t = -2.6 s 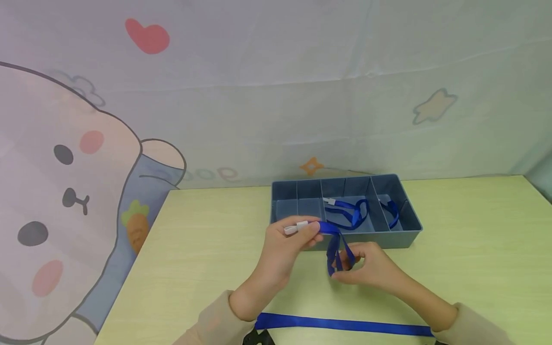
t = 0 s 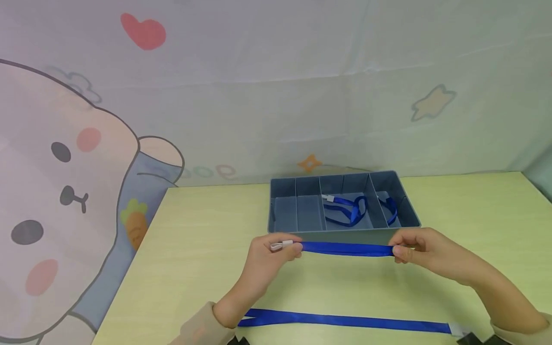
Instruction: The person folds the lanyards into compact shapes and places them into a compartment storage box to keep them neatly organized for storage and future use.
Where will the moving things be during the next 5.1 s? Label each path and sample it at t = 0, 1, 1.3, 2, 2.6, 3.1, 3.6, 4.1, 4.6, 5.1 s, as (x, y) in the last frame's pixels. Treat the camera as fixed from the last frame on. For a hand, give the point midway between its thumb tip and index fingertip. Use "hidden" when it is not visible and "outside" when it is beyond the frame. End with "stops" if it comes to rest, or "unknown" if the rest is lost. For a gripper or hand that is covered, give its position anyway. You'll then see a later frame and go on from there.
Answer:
blue lanyard with white clip: (343, 249) (349, 251) (349, 252) (347, 244) (346, 246) (349, 246) (352, 251) stops
left hand: (299, 239) (303, 237) (298, 238) (295, 239) (296, 240) (301, 237) (320, 239) (338, 242) (347, 244) (350, 244)
right hand: (383, 248) (395, 253) (401, 257) (401, 240) (389, 243) (395, 245) (380, 248) (367, 248) (355, 246) (350, 242)

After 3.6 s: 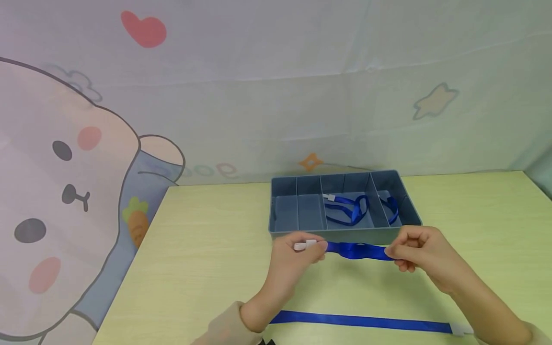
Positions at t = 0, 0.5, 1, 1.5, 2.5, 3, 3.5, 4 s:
left hand: (320, 238) (338, 241) (347, 243) (350, 243) (345, 240) (347, 241) (341, 243) (337, 245)
right hand: (381, 248) (368, 248) (356, 246) (350, 242) (347, 240) (346, 241) (344, 247) (353, 244)

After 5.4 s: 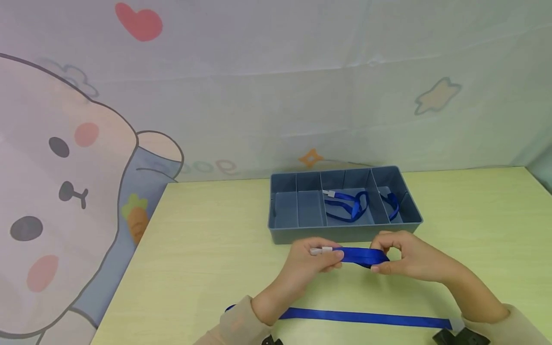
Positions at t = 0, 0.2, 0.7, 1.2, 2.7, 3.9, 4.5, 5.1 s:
blue lanyard with white clip: (357, 256) (358, 257) (360, 256) (350, 245) (351, 238) (350, 242) (349, 241) (353, 241)
left hand: (336, 246) (336, 246) (333, 244) (325, 239) (333, 235) (335, 237) (336, 237) (344, 237)
right hand: (365, 261) (370, 267) (378, 264) (367, 246) (364, 239) (360, 244) (355, 242) (352, 239)

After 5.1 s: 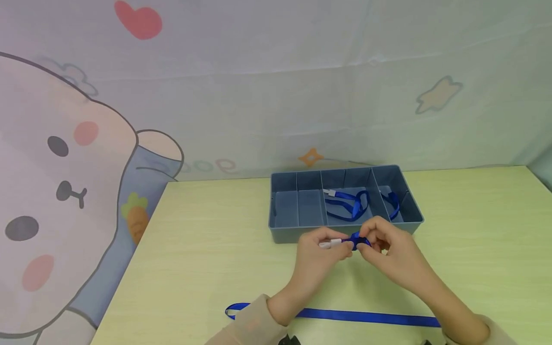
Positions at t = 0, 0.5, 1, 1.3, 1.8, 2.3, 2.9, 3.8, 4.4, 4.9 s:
blue lanyard with white clip: (354, 241) (355, 241) (356, 243) (358, 241) (358, 243) (356, 249) (354, 249) stops
left hand: (346, 237) (350, 239) (349, 239) (350, 241) (351, 242) (347, 241) (343, 240) (343, 244) (345, 244) (343, 248)
right hand: (353, 238) (353, 241) (354, 239) (353, 235) (348, 239) (352, 239) (354, 243) (348, 247) (342, 247) (340, 249)

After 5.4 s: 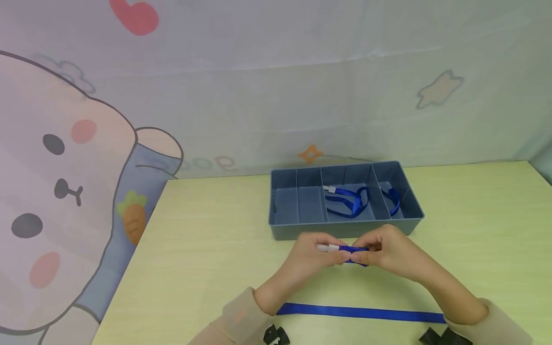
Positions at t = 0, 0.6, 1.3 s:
left hand: (343, 247) (319, 230) unknown

